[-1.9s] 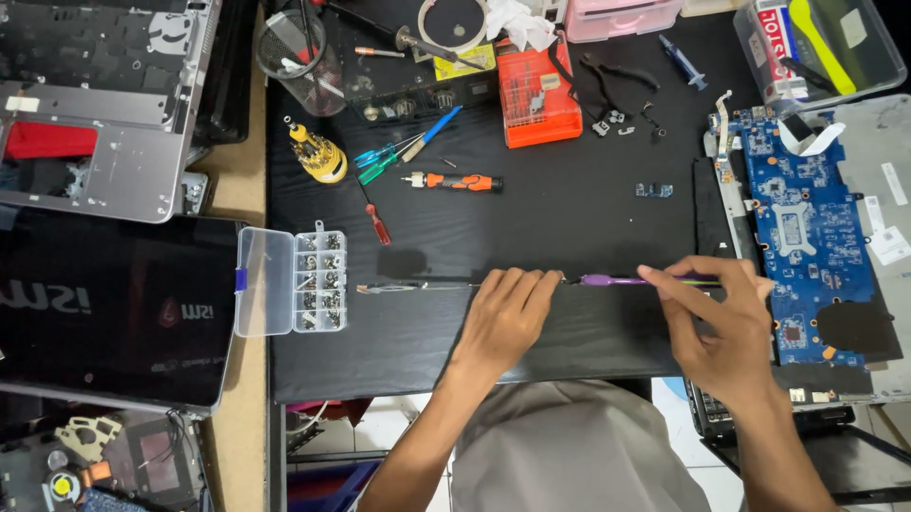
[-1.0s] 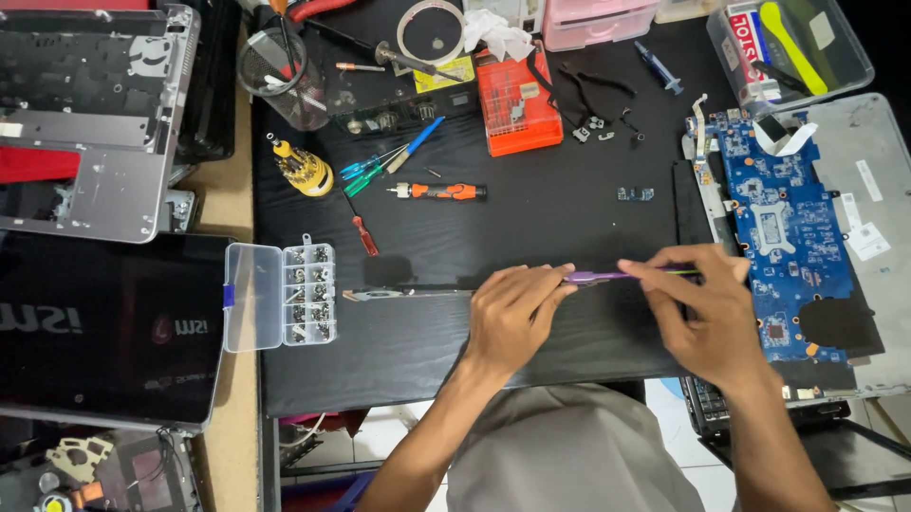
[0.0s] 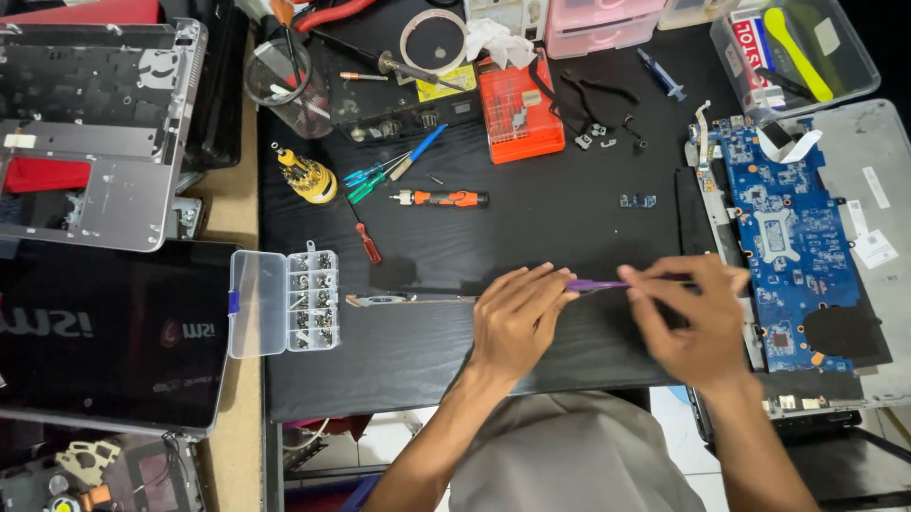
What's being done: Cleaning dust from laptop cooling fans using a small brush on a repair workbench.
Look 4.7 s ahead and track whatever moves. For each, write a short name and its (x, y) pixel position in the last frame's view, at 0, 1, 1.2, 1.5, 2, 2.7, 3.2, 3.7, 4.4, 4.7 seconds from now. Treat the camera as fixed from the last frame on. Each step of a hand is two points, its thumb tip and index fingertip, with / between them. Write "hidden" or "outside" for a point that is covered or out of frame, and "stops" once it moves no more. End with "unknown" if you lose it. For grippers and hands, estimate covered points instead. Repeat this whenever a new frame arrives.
purple toothbrush: (638, 283) (640, 281) (627, 283) (632, 283) (621, 289) (633, 286) (617, 292) (624, 284) (620, 279) (622, 268)
copper heatsink with two cooling fans: (477, 297) (470, 300) (470, 300) (468, 300) (470, 301) (465, 301) (472, 300) (474, 316) (483, 315) (484, 317)
left hand: (569, 287)/(569, 282) (562, 285)/(559, 280) (567, 285)/(562, 278) (565, 288)/(561, 285) (561, 290)/(566, 287) (557, 289)/(560, 284) (563, 295)/(567, 294) (561, 286)/(559, 270) (561, 306)/(555, 261) (564, 304)/(555, 259)
right hand: (634, 287)/(627, 277) (635, 289)/(631, 273) (621, 289)/(616, 285) (628, 285)/(621, 274) (614, 288)/(605, 285) (629, 289)/(625, 281) (609, 296)/(600, 283) (623, 294)/(613, 272) (611, 288)/(604, 275) (615, 276)/(606, 268)

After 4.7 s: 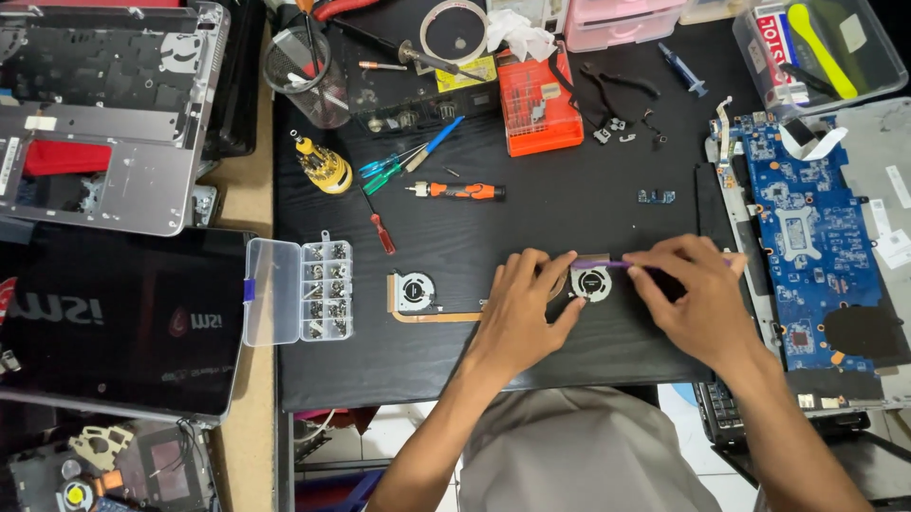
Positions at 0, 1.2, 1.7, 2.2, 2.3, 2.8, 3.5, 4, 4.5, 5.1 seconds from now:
purple toothbrush: (641, 263) (655, 256) (643, 261) (633, 255) (634, 246) (626, 255) (630, 258) (637, 254) (672, 272) (680, 260)
left hand: (581, 298)/(573, 253) (598, 299)/(577, 254) (599, 298)/(575, 253) (599, 298)/(575, 253) (600, 298)/(575, 254) (599, 299)/(574, 254) (576, 304)/(575, 256) (560, 308)/(574, 255) (565, 289)/(575, 255) (592, 298)/(574, 255)
right hand: (633, 271)/(624, 263) (646, 266)/(640, 256) (636, 274)/(623, 264) (614, 275)/(606, 274) (619, 260)/(608, 259) (607, 269)/(599, 271) (616, 272)/(610, 273) (620, 267)/(612, 266) (665, 287)/(655, 270) (674, 273)/(662, 262)

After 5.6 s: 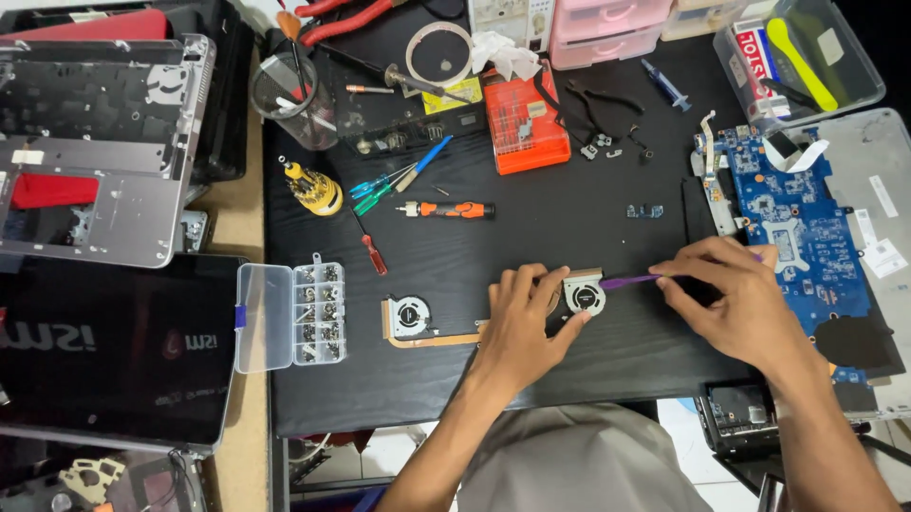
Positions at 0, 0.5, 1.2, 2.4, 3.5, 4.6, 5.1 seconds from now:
purple toothbrush: (669, 273) (674, 269) (647, 274) (648, 289) (637, 300) (632, 296) (645, 278)
left hand: (585, 315)/(567, 271) (586, 315)/(566, 271) (600, 318)/(567, 270) (610, 310)/(565, 273) (599, 312)/(569, 272) stops
right hand: (662, 285)/(651, 277) (668, 281)/(661, 273) (638, 283)/(626, 276) (634, 300)/(626, 287) (625, 316)/(611, 305) (624, 310)/(610, 300) (632, 290)/(624, 280)

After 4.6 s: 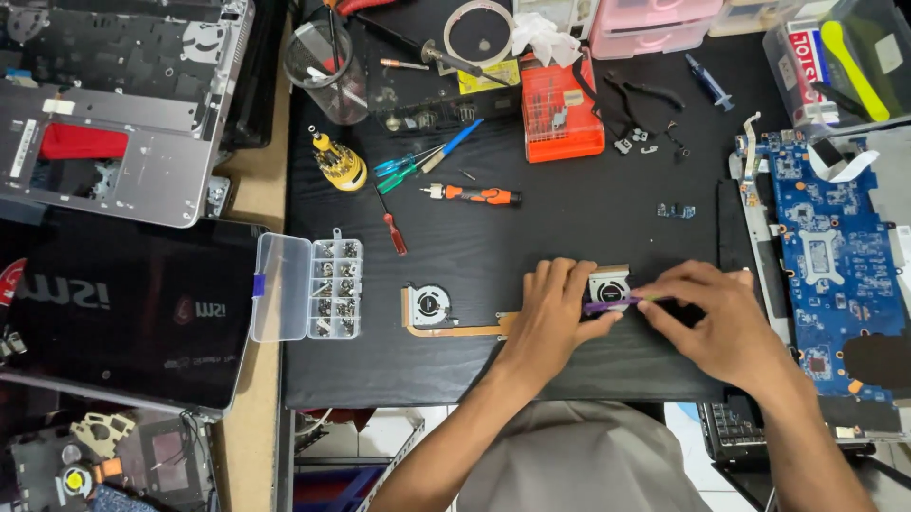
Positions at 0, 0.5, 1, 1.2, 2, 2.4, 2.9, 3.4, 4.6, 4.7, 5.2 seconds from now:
purple toothbrush: (655, 297) (670, 279) (659, 281) (686, 267) (661, 267) (669, 283) (683, 294) (680, 299) (672, 285) (682, 275) (682, 284)
left hand: (616, 314)/(594, 268) (616, 313)/(594, 269) (616, 314)/(592, 268) (616, 314)/(592, 270) (617, 315)/(594, 268) (617, 314)/(593, 269) (616, 316)/(593, 271) (595, 320)/(593, 271) (607, 322)/(593, 270) stops
right hand: (646, 311)/(632, 300) (656, 291)/(648, 280) (639, 292)/(631, 280) (665, 279)/(660, 267) (643, 279)/(633, 268) (654, 295)/(641, 287) (674, 305)/(661, 295) (667, 315)/(653, 305) (662, 298)/(647, 288) (671, 292)/(658, 275) (679, 297)/(662, 286)

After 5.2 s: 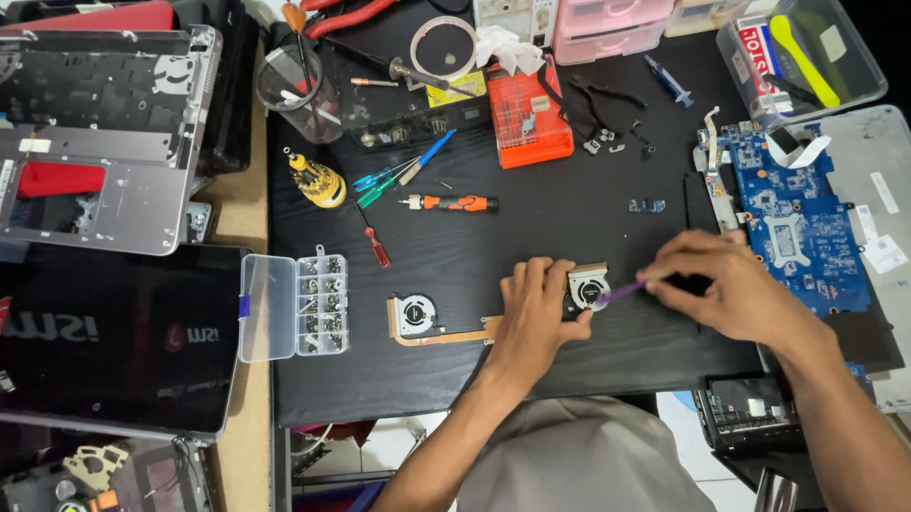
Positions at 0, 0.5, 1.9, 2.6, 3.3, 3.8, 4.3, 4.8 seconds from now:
purple toothbrush: (656, 276) (647, 278) (655, 284) (614, 298) (601, 325) (550, 362) (535, 352) (568, 341)
left hand: (587, 316)/(570, 267) (586, 321)/(570, 268) (587, 320)/(570, 268) (497, 337)/(500, 324) (508, 336)/(506, 312) (505, 327)/(502, 302) (459, 332)/(488, 301) (455, 315)/(476, 305)
right hand: (654, 289)/(637, 279) (641, 295)/(627, 288) (650, 301)/(636, 292) (636, 321)/(614, 296) (601, 348)/(603, 341) (551, 375)/(555, 379) (534, 359)/(540, 372) (569, 347)/(572, 357)

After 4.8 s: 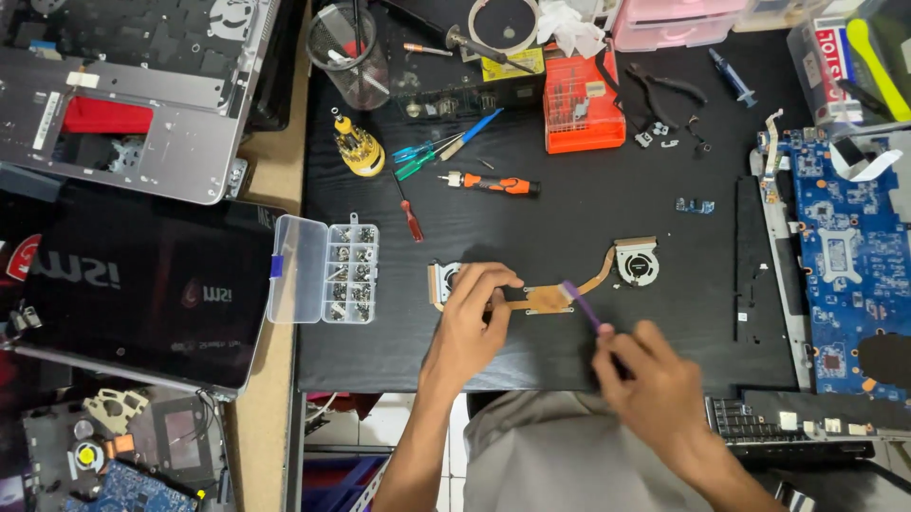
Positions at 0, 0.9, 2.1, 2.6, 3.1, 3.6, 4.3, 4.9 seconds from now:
purple toothbrush: (604, 333) (557, 326) (530, 323) (499, 282) (499, 279) (507, 269) (525, 273) (532, 285)
copper heatsink with two cooling fans: (547, 299) (556, 312) (561, 323) stops
left hand: (493, 295)/(517, 286) (478, 321)/(480, 284) (421, 322)/(470, 273) (455, 321)/(455, 259) (454, 321)/(451, 255) (454, 322)/(450, 256) (455, 320)/(453, 257) (455, 319)/(458, 259)
right hand: (604, 339)/(607, 350) (577, 336)/(555, 325) (546, 329)/(520, 325) (502, 286)/(492, 289) (507, 286)/(497, 289) (510, 278)/(501, 280) (523, 285)/(515, 285) (533, 292)/(522, 291)

